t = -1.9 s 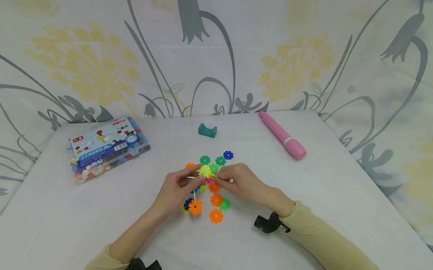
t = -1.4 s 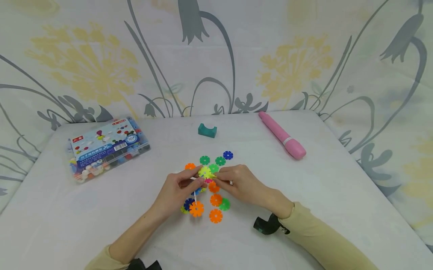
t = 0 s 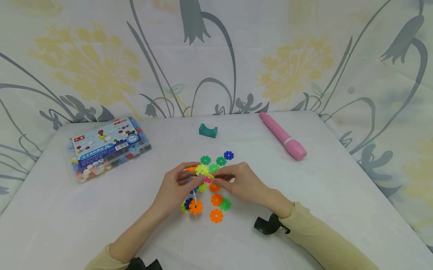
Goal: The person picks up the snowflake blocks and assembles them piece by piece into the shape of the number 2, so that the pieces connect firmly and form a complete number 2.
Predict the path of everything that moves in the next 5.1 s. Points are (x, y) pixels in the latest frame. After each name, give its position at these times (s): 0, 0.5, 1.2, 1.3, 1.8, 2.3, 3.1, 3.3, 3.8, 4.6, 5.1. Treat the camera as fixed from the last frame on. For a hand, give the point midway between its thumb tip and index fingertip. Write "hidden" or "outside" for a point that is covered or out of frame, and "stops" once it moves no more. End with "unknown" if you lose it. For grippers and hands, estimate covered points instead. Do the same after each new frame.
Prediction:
multicolored snowflake block assembly: (198, 183) (195, 180) (192, 177) (193, 177) (193, 176) (194, 178) (195, 180) (196, 180) (195, 179) (190, 173) (188, 172)
yellow snowflake block: (210, 175) (207, 173) (205, 170) (204, 169) (205, 169) (206, 170) (207, 171) (209, 172) (207, 172) (201, 169) (200, 168)
orange snowflake block: (216, 200) (216, 200) (215, 182) (215, 177) (214, 177) (214, 176) (215, 176) (216, 177) (213, 178) (208, 175) (207, 174)
left hand: (204, 170) (201, 167) (198, 165) (197, 164) (197, 163) (199, 164) (202, 167) (203, 167) (200, 165) (195, 161) (193, 160)
right hand: (214, 181) (218, 191) (218, 181) (217, 177) (216, 174) (216, 174) (217, 174) (217, 174) (216, 174) (222, 197) (224, 207)

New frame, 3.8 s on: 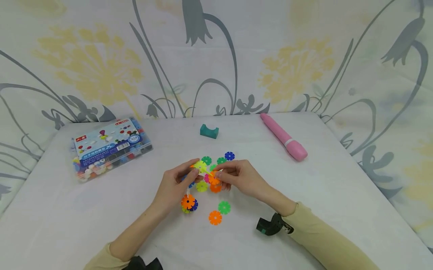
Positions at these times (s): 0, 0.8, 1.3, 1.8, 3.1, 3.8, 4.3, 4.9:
multicolored snowflake block assembly: (196, 179) (191, 173) stops
yellow snowflake block: (208, 173) (202, 169) (201, 169) (201, 169) (201, 168) (200, 165) stops
orange snowflake block: (214, 178) (209, 175) (208, 175) (208, 175) (208, 174) (207, 168) (208, 168) (208, 165)
light green snowflake block: (225, 207) (225, 207) (224, 208) (219, 197) (217, 181) (217, 174) (217, 171) (217, 167)
left hand: (201, 165) (196, 161) (194, 160) stops
right hand: (217, 174) (223, 197) (224, 208) (219, 196) (218, 177) (217, 174) (218, 169) (218, 168)

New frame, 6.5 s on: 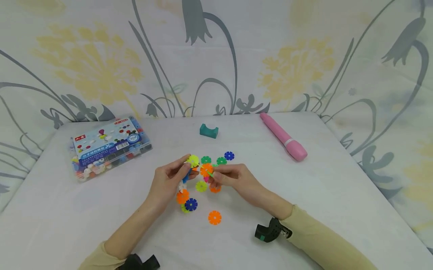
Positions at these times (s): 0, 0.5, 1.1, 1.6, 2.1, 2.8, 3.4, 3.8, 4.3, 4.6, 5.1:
multicolored snowflake block assembly: (191, 173) (196, 177) (211, 153) (209, 155) (205, 156) (200, 156) (201, 156) (201, 157) stops
yellow snowflake block: (200, 167) (205, 177) (218, 160) (216, 162) (212, 162) (208, 159) (209, 160) (208, 160) (210, 163) stops
orange snowflake block: (207, 170) (209, 185) (213, 169) (211, 171) (208, 171) (205, 168) (205, 169) (206, 169) (208, 172) stops
light green snowflake block: (212, 176) (215, 193) (209, 178) (207, 179) (205, 178) (203, 177) (204, 177) hidden hidden hidden hidden
orange snowflake block: (215, 188) (215, 188) (215, 188) (215, 188) (215, 188) (215, 188) (215, 190) (203, 198) (201, 194) stops
left hand: (193, 160) (200, 167) (185, 155) (210, 175) (208, 173) (206, 170) (207, 171) (208, 170) (210, 173) stops
right hand: (213, 174) (213, 184) (218, 172) (215, 174) (215, 175) (216, 187) (217, 189) (209, 195) (206, 194) stops

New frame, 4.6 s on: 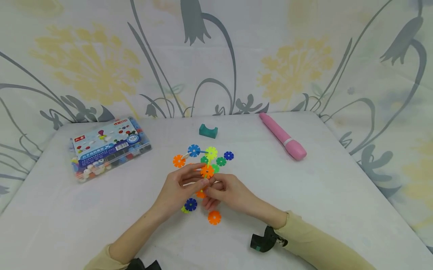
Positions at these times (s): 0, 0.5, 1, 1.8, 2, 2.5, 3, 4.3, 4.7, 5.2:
multicolored snowflake block assembly: (202, 158) (201, 160) (202, 160) (206, 165) (207, 165) (208, 164) (207, 167) (204, 164) (201, 163) (197, 158)
dark blue snowflake block: (229, 155) (229, 155) (229, 155) (229, 155) (229, 155) (229, 155) (229, 155) (229, 157) (227, 161) (208, 194)
right hand: (206, 192) (203, 194) (207, 191) (214, 178) (214, 180) (216, 178) (216, 183) (230, 158) (228, 160) (211, 189)

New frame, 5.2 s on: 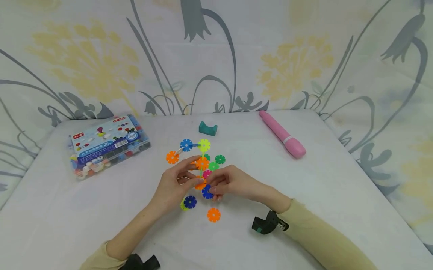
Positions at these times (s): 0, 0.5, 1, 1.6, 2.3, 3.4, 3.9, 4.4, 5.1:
dark blue snowflake block: (208, 192) (200, 198) (201, 199) (202, 198) (202, 194) (200, 191) stops
right hand: (210, 187) (205, 195) (203, 195) (202, 196) (199, 196) (197, 195) (197, 196) (196, 193) (200, 188)

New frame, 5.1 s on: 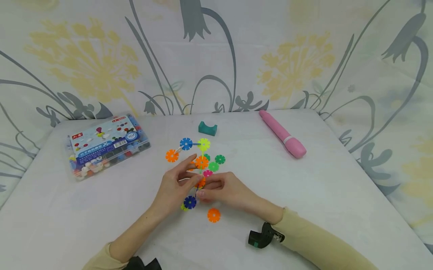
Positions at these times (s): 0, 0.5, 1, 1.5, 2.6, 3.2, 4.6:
multicolored snowflake block assembly: (196, 157) (202, 162) (206, 160) (210, 159) (203, 157) (197, 152) (196, 150)
yellow snowflake block: (203, 153) (209, 158) (213, 157) (217, 157) (209, 153) (203, 149) (203, 145)
orange snowflake block: (202, 163) (206, 167) (210, 167) (213, 165) (207, 162) (201, 157) (202, 153)
light green snowflake block: (203, 174) (204, 176) (208, 176) (210, 174) (205, 170) (199, 166) (201, 162)
orange snowflake block: (201, 181) (203, 186) (205, 185) (206, 183) (203, 179) (198, 175) (201, 172)
dark blue snowflake block: (197, 191) (198, 195) (201, 194) (204, 193) (201, 188) (197, 183) (201, 179)
pink snowflake block: (208, 173) (208, 173) (208, 173) (208, 173) (208, 173) (209, 176) (196, 195)
left hand: (202, 166) (207, 171) (210, 175) (210, 178) (207, 174) (202, 169) (203, 165)
right hand: (200, 188) (213, 169) (215, 168) (217, 167) (216, 168) (211, 176) (202, 195)

